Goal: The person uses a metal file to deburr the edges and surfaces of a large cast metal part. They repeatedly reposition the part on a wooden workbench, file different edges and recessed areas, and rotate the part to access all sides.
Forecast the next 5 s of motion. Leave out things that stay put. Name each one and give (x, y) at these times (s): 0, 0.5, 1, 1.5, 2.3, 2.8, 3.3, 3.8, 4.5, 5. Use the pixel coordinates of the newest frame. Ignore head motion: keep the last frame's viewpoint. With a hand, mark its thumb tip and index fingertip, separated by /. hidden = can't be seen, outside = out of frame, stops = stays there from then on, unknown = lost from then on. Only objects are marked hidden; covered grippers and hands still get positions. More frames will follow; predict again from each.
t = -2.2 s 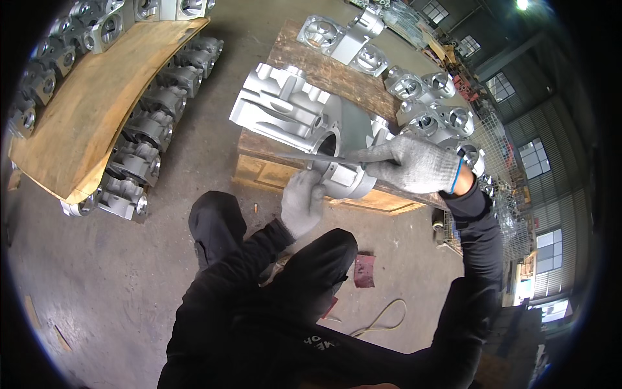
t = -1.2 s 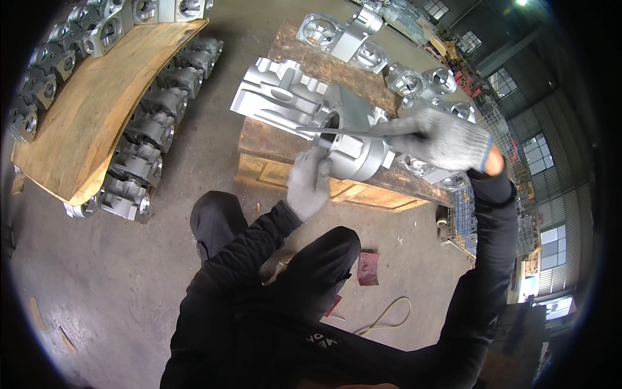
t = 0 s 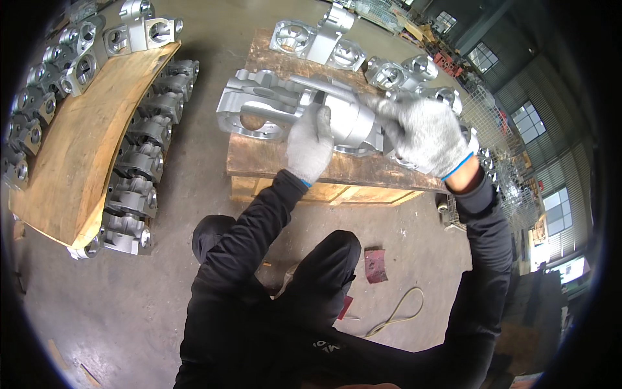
metal hand file: (345, 95) (340, 81) (323, 54) (342, 59) (338, 76) (357, 73) (338, 74) (365, 98) (367, 109) (358, 93)
large cast metal part: (306, 117) (305, 110) (298, 108) (299, 105) (305, 117) (305, 120) (303, 120) (313, 119) stops
left hand: (325, 109)/(323, 111) (325, 109)/(323, 111) (327, 73)/(322, 69) (259, 99)/(226, 67) (232, 140)/(223, 109) (235, 137)/(221, 107) (226, 133)/(209, 95) (348, 74)/(345, 68) (326, 71)/(322, 67) (339, 65)/(333, 61)
right hand: (374, 112)/(357, 93) (371, 96)/(358, 86) (359, 68)/(349, 63) (354, 64)/(358, 62) (374, 89)/(357, 80) (383, 87)/(356, 68) (370, 90)/(363, 84) (390, 122)/(379, 104) (393, 129)/(378, 110) (390, 114)/(376, 97)

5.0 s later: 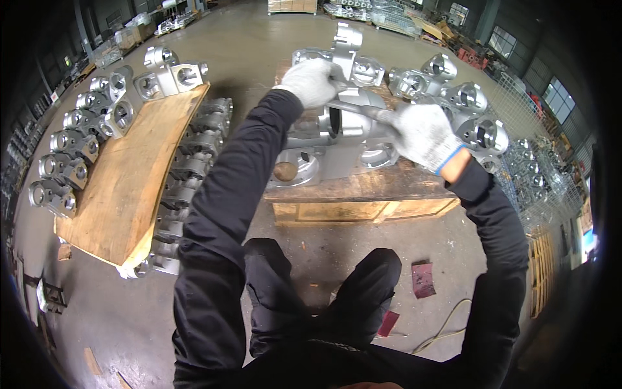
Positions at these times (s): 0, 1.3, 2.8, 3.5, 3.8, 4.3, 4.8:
metal hand file: (363, 111) (340, 103) (359, 142) (357, 136) (370, 147) (367, 152) (346, 144)
left hand: (344, 87)/(339, 84) (285, 154)/(286, 132) (290, 155)/(289, 137) (295, 166)/(294, 144) (294, 165)/(292, 144) (292, 167)/(289, 149) (290, 165)/(288, 147)
right hand: (398, 125)/(381, 111) (379, 108)/(363, 100) (397, 158)/(376, 141) (402, 175)/(384, 157) (403, 184)/(385, 163) (395, 180)/(379, 160) (382, 180)/(366, 159)

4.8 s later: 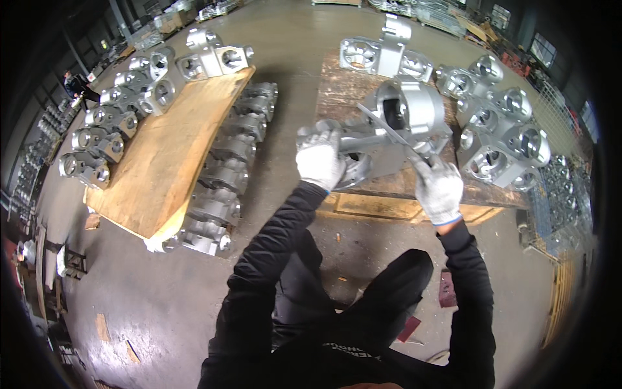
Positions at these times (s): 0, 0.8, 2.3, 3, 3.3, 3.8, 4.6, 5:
metal hand file: (397, 136) (410, 147) (385, 138) (401, 133) (388, 127) (394, 156) (383, 159) (370, 168)
left hand: (336, 153)/(335, 135) (337, 153)/(336, 130) (326, 149)/(319, 110) (336, 154)/(323, 110) (337, 155)/(320, 111) (319, 169)/(297, 137) (327, 182)/(301, 146) (328, 183)/(301, 147)
right hand: (429, 177)/(416, 154) (428, 173)/(415, 153) (413, 172)/(398, 154) (430, 167)/(417, 144) (420, 170)/(408, 150) (398, 184)/(398, 166) (386, 181)/(392, 164) (378, 183)/(380, 167)

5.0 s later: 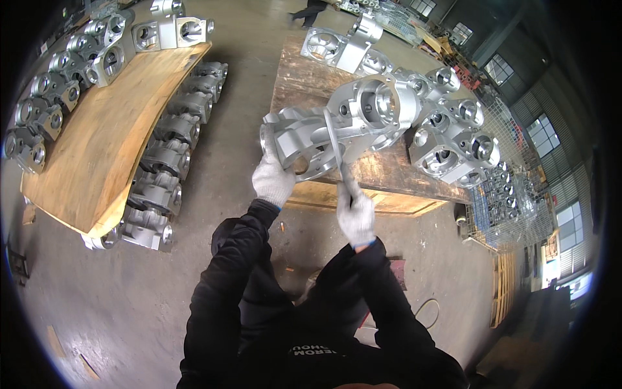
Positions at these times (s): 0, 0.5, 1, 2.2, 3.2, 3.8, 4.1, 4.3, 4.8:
metal hand file: (337, 156) (323, 137) (310, 128) (279, 145) (373, 159) (380, 154) (384, 155) (385, 152) (384, 146)
large cast metal part: (338, 132) (340, 129) (338, 127) (324, 132) (340, 131) stops
left hand: (286, 169)/(262, 128) (286, 169)/(262, 127) (289, 167)/(259, 129) (294, 165)/(284, 156) (359, 137)/(361, 150) (360, 128)/(364, 147) (362, 131)/(366, 149) (362, 132)/(366, 150) (358, 126)/(367, 143)
right hand: (345, 170)/(347, 154) (330, 170)/(333, 148) (323, 171)/(322, 149) (307, 183)/(296, 163) (394, 182)/(383, 171) (398, 164)/(385, 155) (402, 170)/(391, 162) (402, 167)/(391, 156) (409, 165)/(398, 149)

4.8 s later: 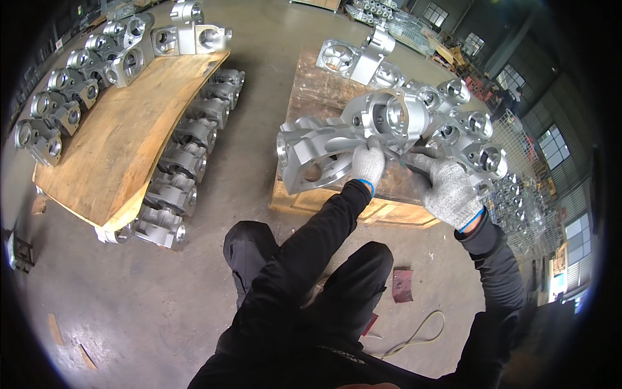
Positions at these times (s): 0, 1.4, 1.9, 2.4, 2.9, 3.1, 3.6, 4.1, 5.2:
metal hand file: (394, 156) (332, 122) (301, 128) (294, 131) (285, 125) (277, 125) (297, 126) (280, 115) (290, 118)
left hand: (369, 136)/(378, 153) (319, 161)/(322, 134) (306, 173)/(298, 136) (307, 174)/(301, 138) (308, 175)/(302, 141) (307, 175)/(302, 141) (308, 182)/(285, 159) (295, 162)/(285, 148) (296, 163)/(286, 151)
right hand: (416, 174)/(406, 159) (340, 109)/(345, 116) (315, 129)/(315, 125) (300, 120)/(304, 121) (303, 126)/(299, 124) (294, 125)/(296, 121) (324, 130)/(309, 119) (302, 112)/(295, 110) (314, 115)/(302, 114)

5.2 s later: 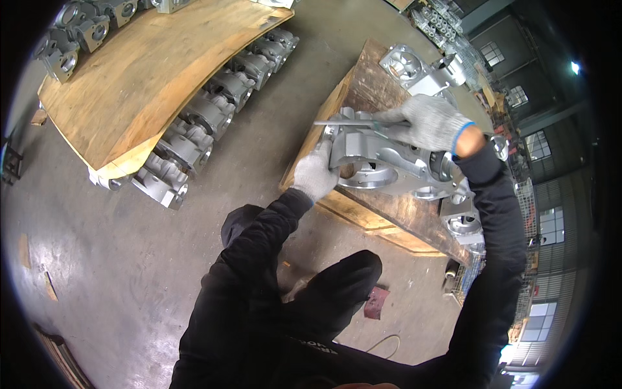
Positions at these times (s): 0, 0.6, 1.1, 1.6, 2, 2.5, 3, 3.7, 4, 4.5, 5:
metal hand file: (356, 123) (351, 126) (357, 134) (344, 145) (354, 157) (348, 133) (501, 137) (486, 162) (485, 170) (469, 155) (452, 197)
large cast metal part: (389, 156) (391, 158) (387, 159) (396, 154) (396, 154) (389, 161) (430, 177) (426, 176) (425, 179) (425, 175) (423, 171)
left hand: (335, 165)/(329, 147) (335, 166)/(329, 143) (333, 165)/(324, 133) (331, 166)/(323, 139) (331, 165)/(322, 142) (331, 166)/(320, 137) (432, 151)/(430, 110) (454, 128)/(448, 111) (452, 136)/(440, 135) (439, 98)/(424, 98) (432, 98)/(420, 99)
right hand: (385, 132)/(369, 123) (377, 129)/(368, 123) (381, 149)/(374, 140) (381, 168)/(369, 157) (381, 175)/(368, 161) (374, 136)/(372, 131) (485, 167)/(480, 162) (460, 164)/(451, 167) (457, 169)/(451, 172) (443, 178)/(445, 176) (437, 225)/(435, 219)

